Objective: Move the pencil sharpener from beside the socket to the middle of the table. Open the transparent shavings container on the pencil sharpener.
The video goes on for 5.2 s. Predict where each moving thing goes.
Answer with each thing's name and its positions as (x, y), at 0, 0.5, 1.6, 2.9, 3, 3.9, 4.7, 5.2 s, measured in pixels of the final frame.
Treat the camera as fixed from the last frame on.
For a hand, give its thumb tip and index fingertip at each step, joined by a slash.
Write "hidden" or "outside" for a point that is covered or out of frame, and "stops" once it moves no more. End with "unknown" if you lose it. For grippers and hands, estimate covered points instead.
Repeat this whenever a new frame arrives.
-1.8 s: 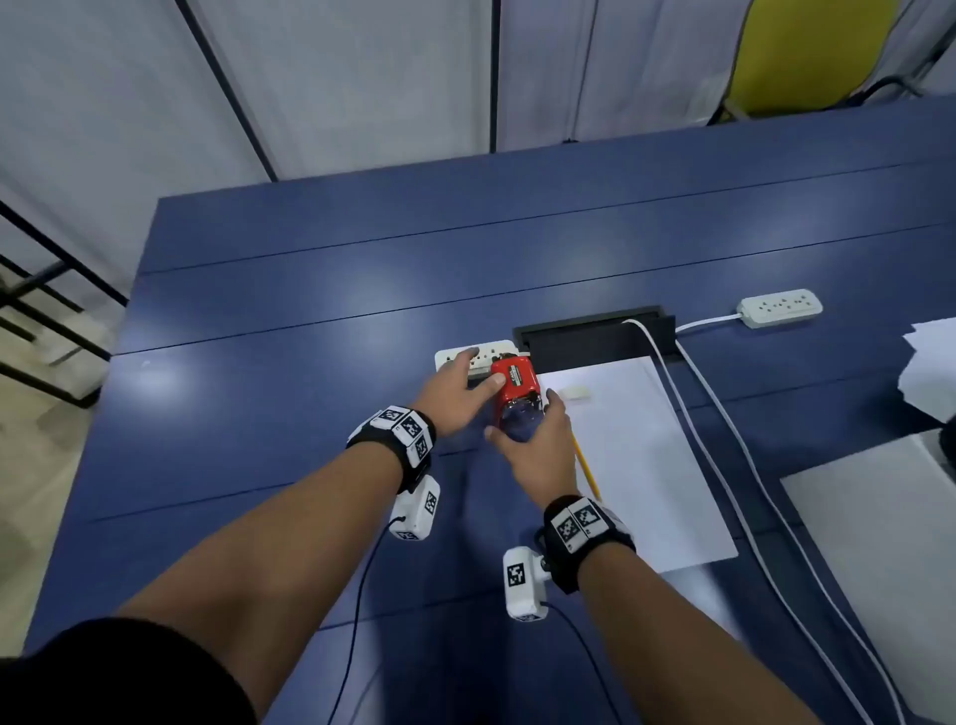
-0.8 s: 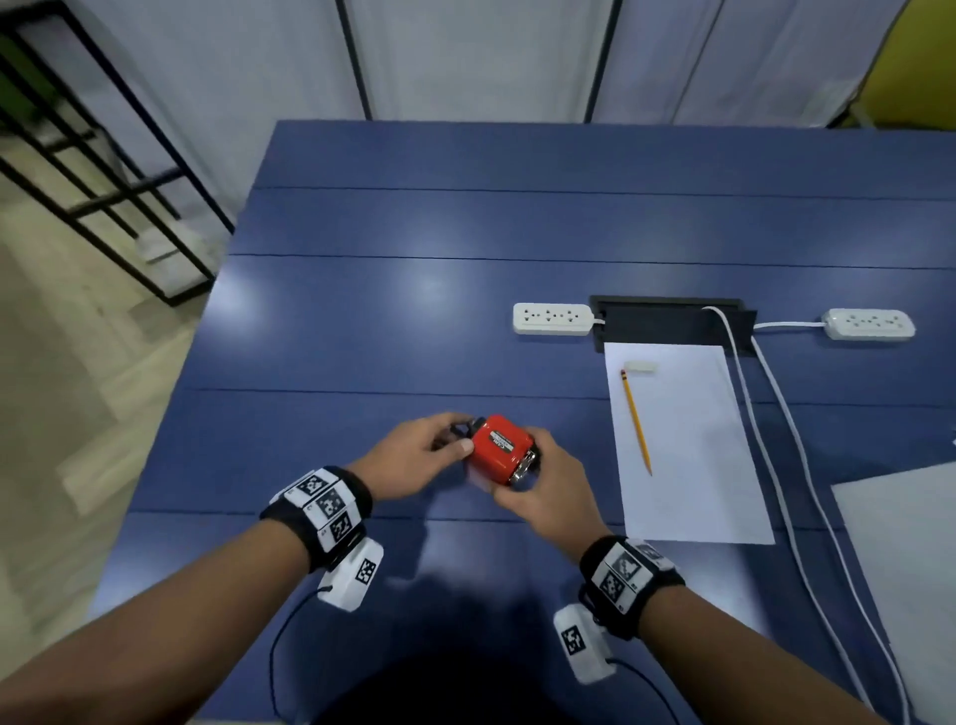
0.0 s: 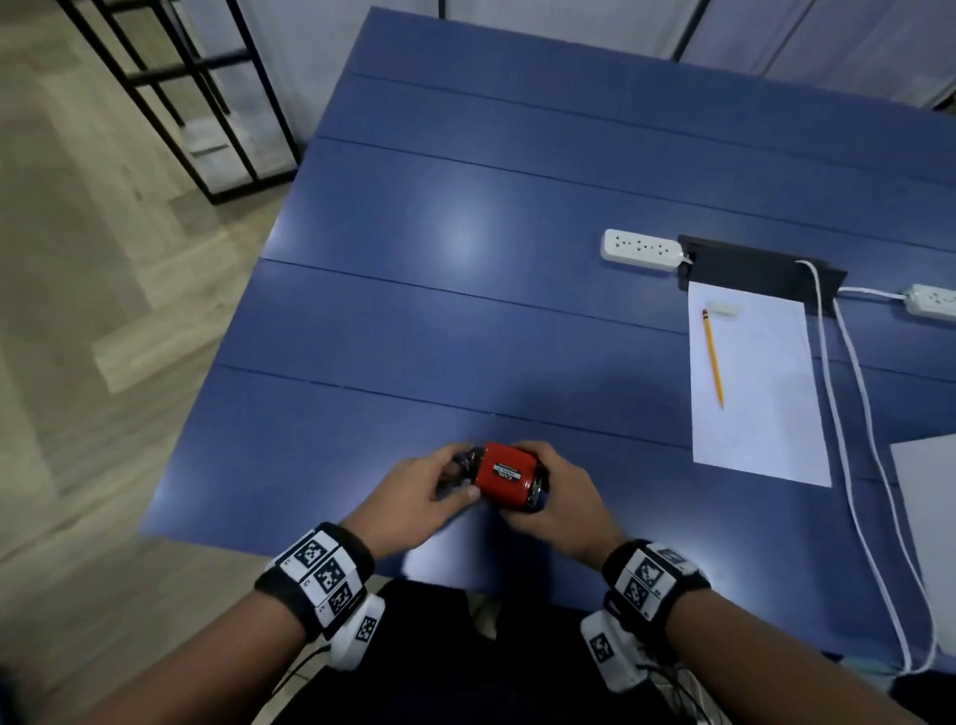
red pencil sharpener: (506, 477) (505, 480) (501, 480) (506, 486) (506, 486) (504, 503) (497, 493) (498, 492)
left hand: (479, 491)/(479, 450) (483, 503)/(483, 455) (501, 516)/(486, 479) (487, 510)/(482, 481) (486, 512)/(482, 482) (504, 541)/(488, 458) (459, 497)/(520, 466) (462, 497)/(515, 463)
right hand: (506, 515)/(510, 454) (508, 516)/(509, 464) (499, 517)/(519, 458) (503, 530)/(511, 462) (504, 530)/(511, 463) (508, 537)/(528, 461) (491, 544)/(532, 485) (482, 522)/(526, 500)

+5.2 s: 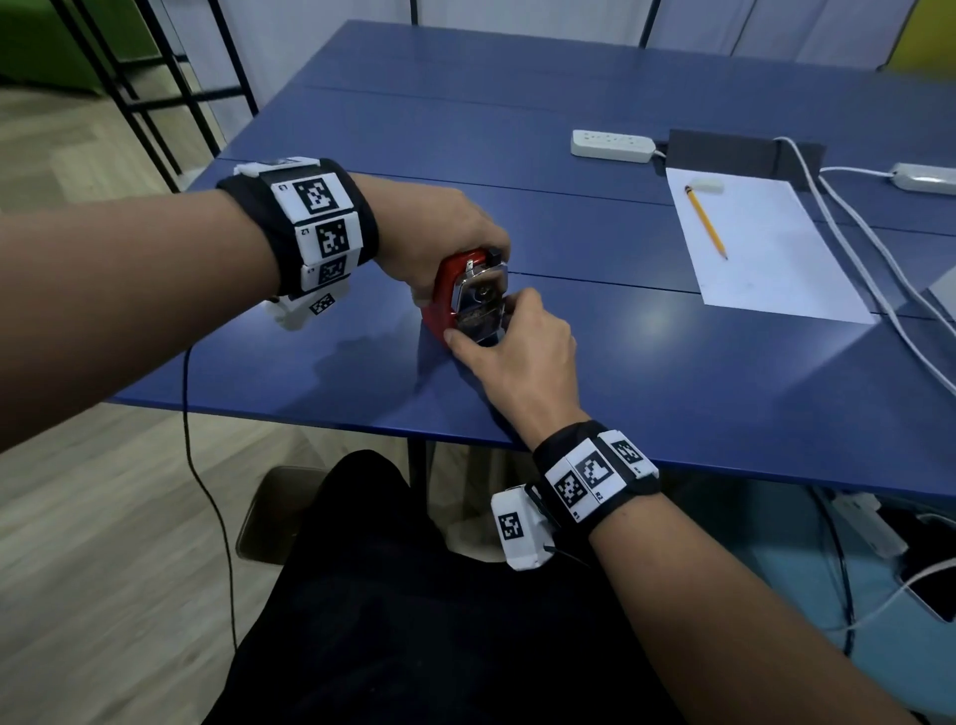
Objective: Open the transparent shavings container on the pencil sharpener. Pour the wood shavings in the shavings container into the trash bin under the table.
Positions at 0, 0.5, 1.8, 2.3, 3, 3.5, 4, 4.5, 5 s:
red pencil sharpener: (466, 294) (468, 296) (467, 296) (466, 295) (475, 268) stops
transparent shavings container: (480, 321) (482, 323) (488, 333) (514, 354) (529, 360) (513, 368) (417, 394) (304, 434) (217, 467)
left hand: (422, 307)/(486, 266) (420, 306)/(485, 266) (422, 307)/(487, 267) (429, 314)/(483, 263) (506, 353)/(510, 253) (490, 407)/(499, 305) (403, 439)/(404, 355) (288, 489)/(281, 390) (198, 528)/(187, 431)
right hand: (447, 330)/(504, 316) (451, 330)/(505, 316) (460, 341)/(514, 324) (497, 379)/(550, 347) (501, 391)/(561, 324) (506, 396)/(535, 337) (422, 436)/(439, 351) (333, 410)/(345, 401) (239, 431)/(243, 460)

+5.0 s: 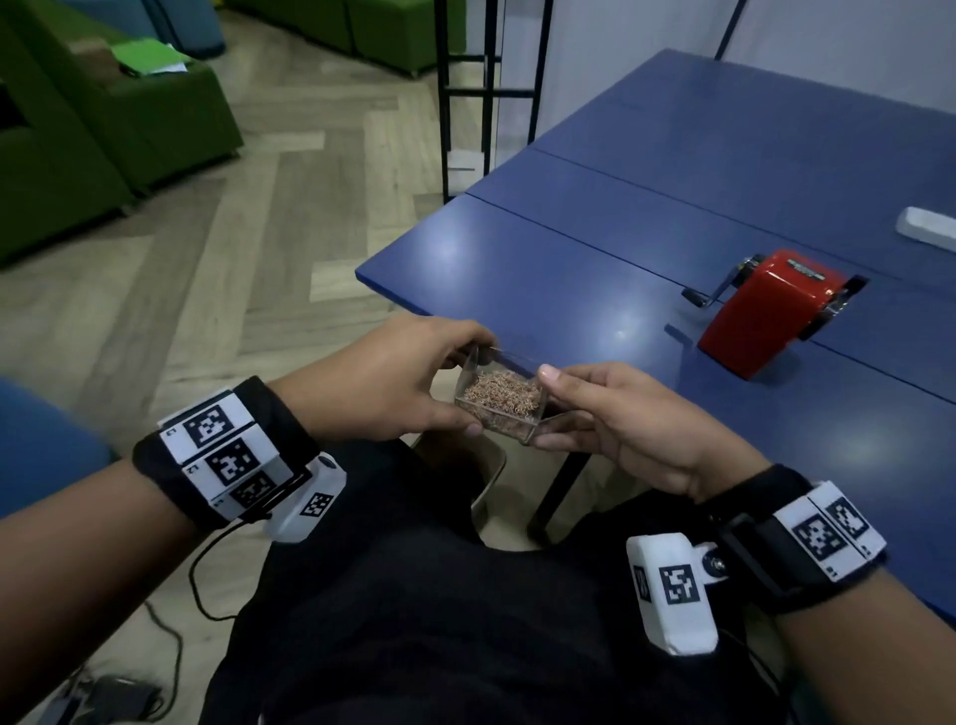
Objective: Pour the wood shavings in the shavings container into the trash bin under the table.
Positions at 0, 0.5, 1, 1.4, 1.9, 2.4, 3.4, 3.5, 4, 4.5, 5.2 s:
transparent shavings container: (503, 395) (446, 408) (454, 432) (465, 441) (458, 455) stops
left hand: (482, 436)/(493, 356) (425, 445)/(445, 364) (406, 380)/(420, 366) (394, 381)/(410, 377) (380, 367)/(397, 363) (378, 363)/(395, 360) (381, 365)/(397, 361) stops
right hand: (544, 374)/(518, 398) (474, 393)/(460, 408) (468, 420)/(469, 428) (463, 444)/(481, 437) (460, 468)/(472, 452) (456, 468)/(470, 452) (458, 473)/(466, 455) (458, 473)/(466, 455) (461, 470)/(462, 453) (461, 466)/(463, 452) (454, 463)/(466, 445)

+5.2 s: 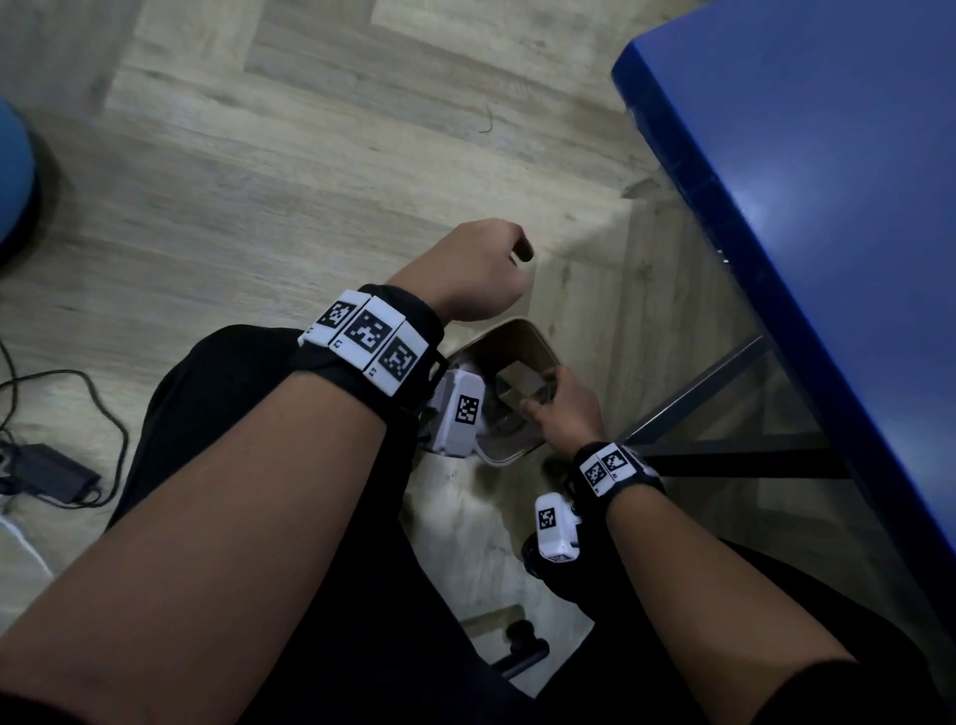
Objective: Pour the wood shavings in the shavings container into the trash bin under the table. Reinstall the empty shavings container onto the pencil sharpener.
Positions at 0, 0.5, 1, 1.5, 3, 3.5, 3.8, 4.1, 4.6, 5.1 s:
transparent shavings container: (521, 384) (575, 408) (687, 602) outside outside outside outside outside outside outside
left hand: (509, 264)/(525, 253) (571, 379)/(585, 321) (652, 696)/(701, 582) unknown
right hand: (523, 404)/(543, 380) (602, 402)/(588, 416) (743, 584)/(680, 582) unknown

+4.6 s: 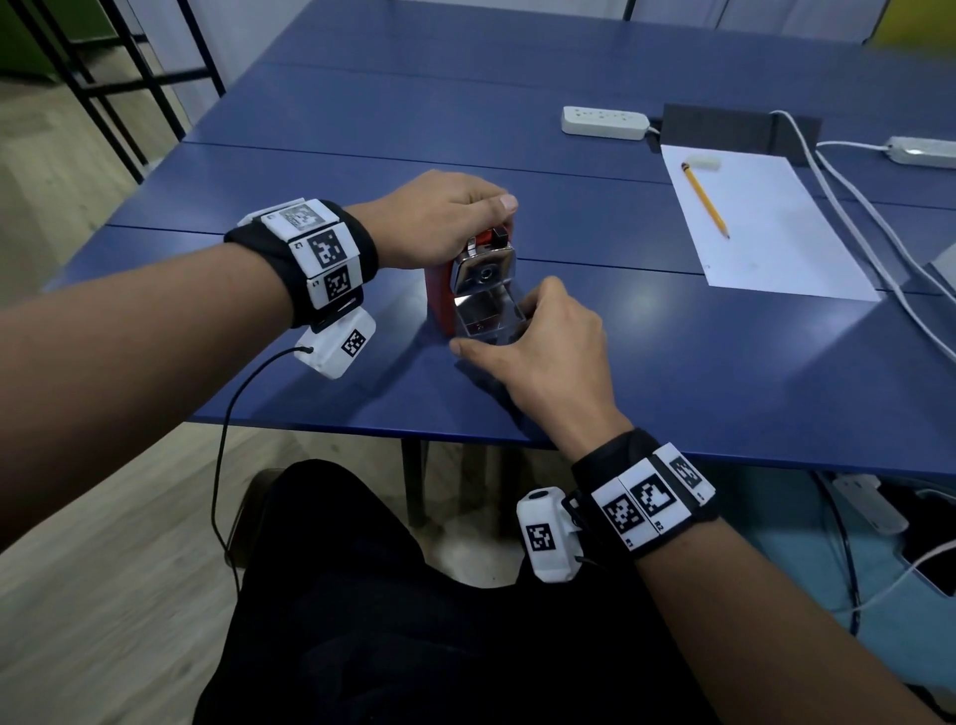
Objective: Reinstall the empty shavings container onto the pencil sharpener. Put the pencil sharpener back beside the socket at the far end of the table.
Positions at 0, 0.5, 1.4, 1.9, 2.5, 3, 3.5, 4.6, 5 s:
red pencil sharpener: (469, 278) (468, 279) (467, 280) (464, 262) (466, 261) (465, 262) (465, 262) (528, 284) (602, 279)
transparent shavings container: (490, 317) (492, 323) (475, 322) (475, 321) (473, 317) (472, 311) (472, 311) (528, 331) (606, 321)
left hand: (511, 197)/(496, 242) (507, 189)/(510, 222) (510, 199)/(492, 244) (415, 239)/(413, 219) (464, 348)/(439, 260) (457, 330)/(430, 268) (457, 335)/(433, 268) (474, 290)/(567, 223) (563, 320)/(582, 241)
right hand: (452, 341)/(523, 322) (477, 359)/(516, 315) (486, 322)/(515, 321) (493, 345)/(514, 294) (490, 331)/(488, 300) (488, 325)/(500, 314) (498, 304)/(508, 314) (511, 348)/(538, 267) (563, 342)/(613, 260)

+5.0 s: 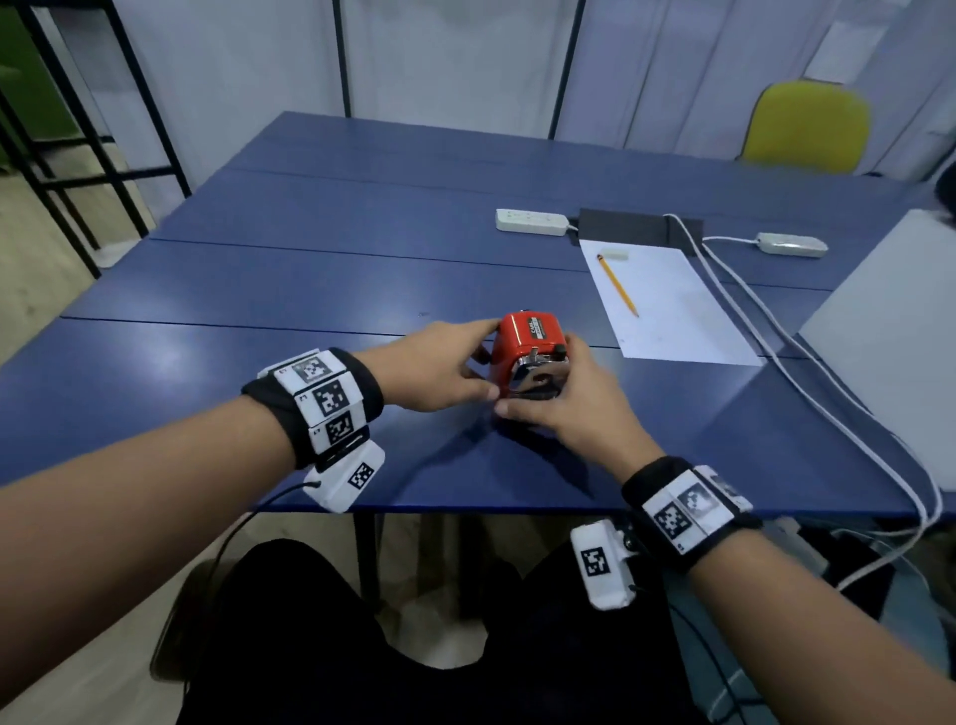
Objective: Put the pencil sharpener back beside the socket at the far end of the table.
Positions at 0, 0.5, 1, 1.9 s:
red pencil sharpener: (529, 357) (554, 320) (593, 223) (573, 218)
left hand: (497, 394)/(511, 326) (486, 344)/(516, 298) (480, 348)/(498, 303) (482, 355)/(496, 308)
right hand: (499, 413)/(538, 341) (530, 350)/(565, 321) (569, 236)/(606, 224) (547, 231)/(590, 224)

